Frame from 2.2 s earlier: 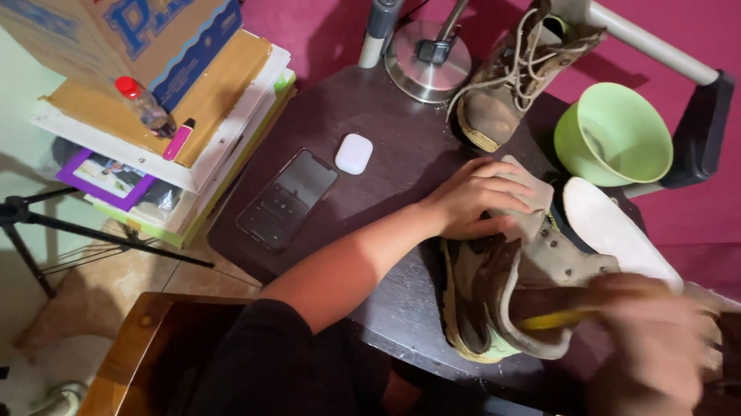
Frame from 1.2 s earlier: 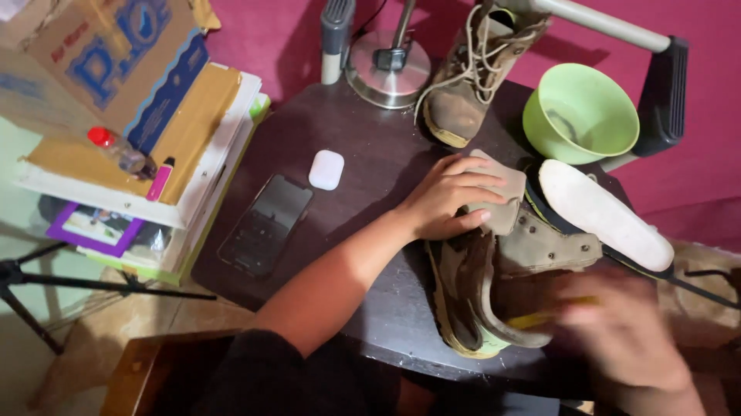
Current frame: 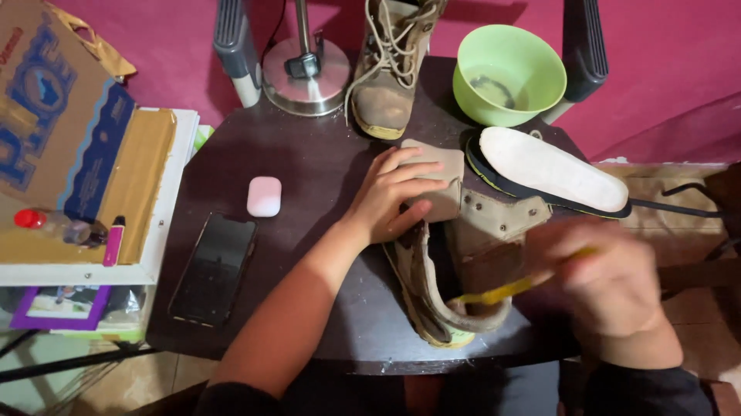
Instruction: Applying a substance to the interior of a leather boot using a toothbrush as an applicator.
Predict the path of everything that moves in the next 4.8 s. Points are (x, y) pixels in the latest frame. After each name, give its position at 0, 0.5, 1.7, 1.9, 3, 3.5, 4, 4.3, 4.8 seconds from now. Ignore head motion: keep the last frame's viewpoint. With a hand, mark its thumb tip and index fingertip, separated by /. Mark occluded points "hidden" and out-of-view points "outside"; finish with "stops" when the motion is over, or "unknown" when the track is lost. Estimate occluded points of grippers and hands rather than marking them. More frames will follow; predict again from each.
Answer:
yellow toothbrush: (521, 284) (477, 294) (468, 291) (473, 294) (482, 288) (470, 298) (542, 116) (568, 53) (573, 56)
right hand: (537, 278)/(520, 277) (478, 301)/(480, 300) (456, 310)/(472, 309) (503, 286)/(490, 293) (496, 293)/(484, 289) (494, 288)/(490, 296) (682, 174)/(683, 205) (621, 38)/(615, 48) (602, 66)/(593, 68)

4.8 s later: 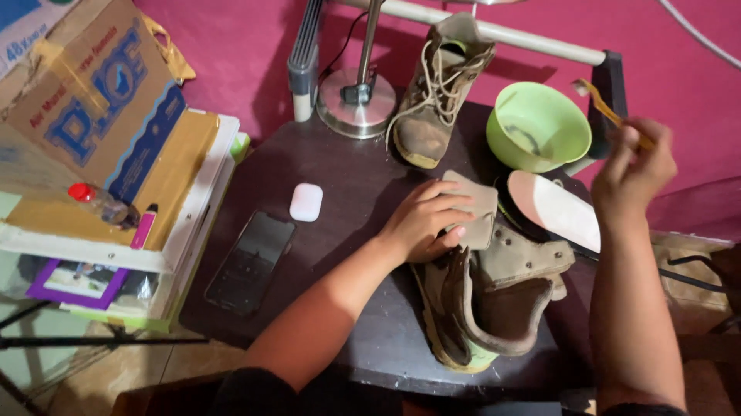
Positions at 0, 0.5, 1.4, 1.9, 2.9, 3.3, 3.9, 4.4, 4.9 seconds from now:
yellow toothbrush: (610, 114) (540, 329) (539, 277) (507, 258) (509, 255) (558, 265) (573, 278) (548, 276) (502, 285)
right hand: (637, 127)/(627, 127) (580, 322)/(566, 316) (525, 272)/(528, 274) (499, 264)/(510, 260) (520, 256)/(520, 250) (561, 257)/(563, 253) (560, 274)/(567, 260) (551, 267)/(551, 258) (499, 294)/(501, 288)

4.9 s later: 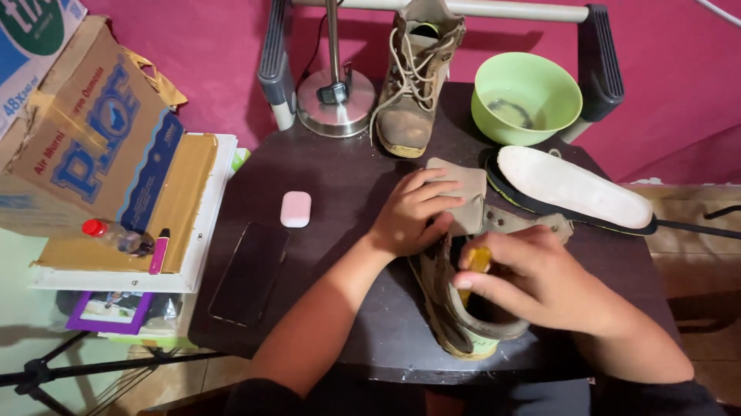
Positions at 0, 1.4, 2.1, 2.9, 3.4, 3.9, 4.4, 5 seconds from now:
yellow toothbrush: (476, 266) (494, 269) (488, 271) (495, 282) (505, 282) (511, 280) (556, 244) (527, 244)
right hand: (471, 275)/(476, 269) (494, 275)/(503, 263) (475, 289)/(482, 273) (487, 288)/(486, 285) (497, 300)/(493, 294) (516, 277)/(498, 281) (616, 231)/(590, 227) (539, 259)/(537, 238)

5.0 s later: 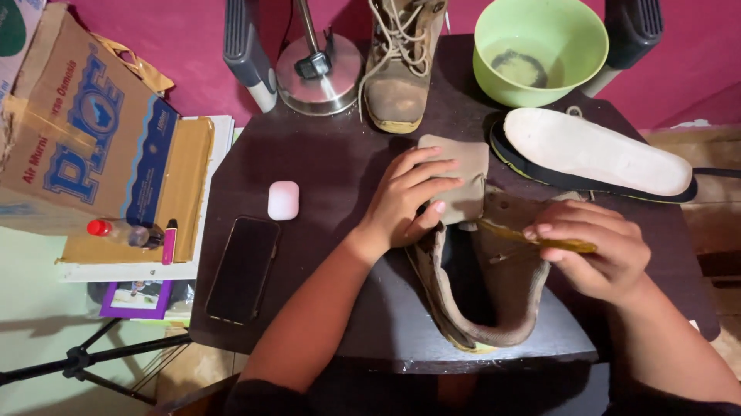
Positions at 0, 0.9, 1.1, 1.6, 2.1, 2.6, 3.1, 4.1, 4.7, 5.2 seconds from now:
yellow toothbrush: (527, 237) (510, 221) (573, 236) (545, 198) (499, 195) (550, 192) (546, 197) (497, 201) (558, 160) (567, 191)
left hand: (442, 201)/(462, 182) (442, 204)/(461, 184) (442, 204)/(462, 183) (444, 206)/(463, 183) (447, 201)/(461, 183) (451, 198)/(458, 189) (447, 203)/(451, 190) (442, 209)/(447, 191) (429, 205)/(449, 173) (436, 211)/(469, 184)
right hand: (541, 253)/(539, 230) (554, 228)/(557, 226) (651, 245)/(658, 236) (481, 287)/(498, 292) (428, 270)/(441, 272) (459, 258)/(467, 258) (498, 274)/(502, 274) (460, 258)/(458, 263) (671, 102)/(647, 112) (635, 143)/(623, 152)

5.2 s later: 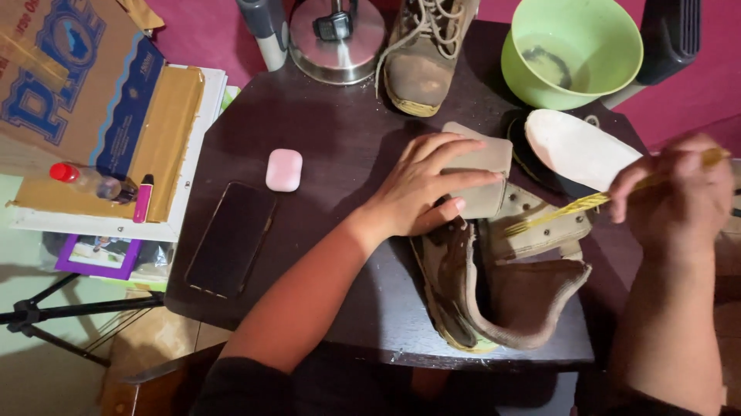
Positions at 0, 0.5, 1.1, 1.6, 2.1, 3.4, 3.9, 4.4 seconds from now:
yellow toothbrush: (596, 200) (650, 220) (623, 238) (595, 265) (622, 274) hidden (631, 296) (639, 321)
right hand: (681, 159)/(663, 167) (722, 191)/(731, 190) (684, 233)/(693, 192) (647, 270)/(644, 238) (694, 277)/(653, 258) unknown

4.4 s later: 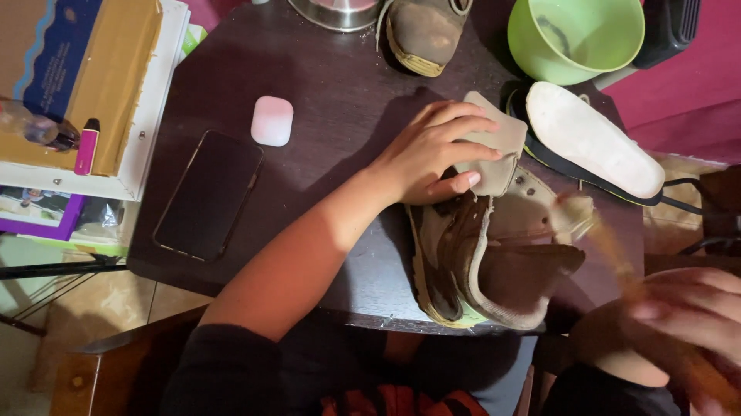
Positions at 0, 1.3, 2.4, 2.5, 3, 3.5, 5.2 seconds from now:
yellow toothbrush: (634, 289) (624, 333) (564, 293) (580, 288) (592, 297) (514, 310) (541, 348)
right hand: (702, 412)/(640, 311) (683, 368)/(692, 342) (543, 284)/(543, 272) (572, 296)/(553, 273) (564, 318)/(539, 279) (490, 355)/(496, 305) (540, 404)/(543, 410)

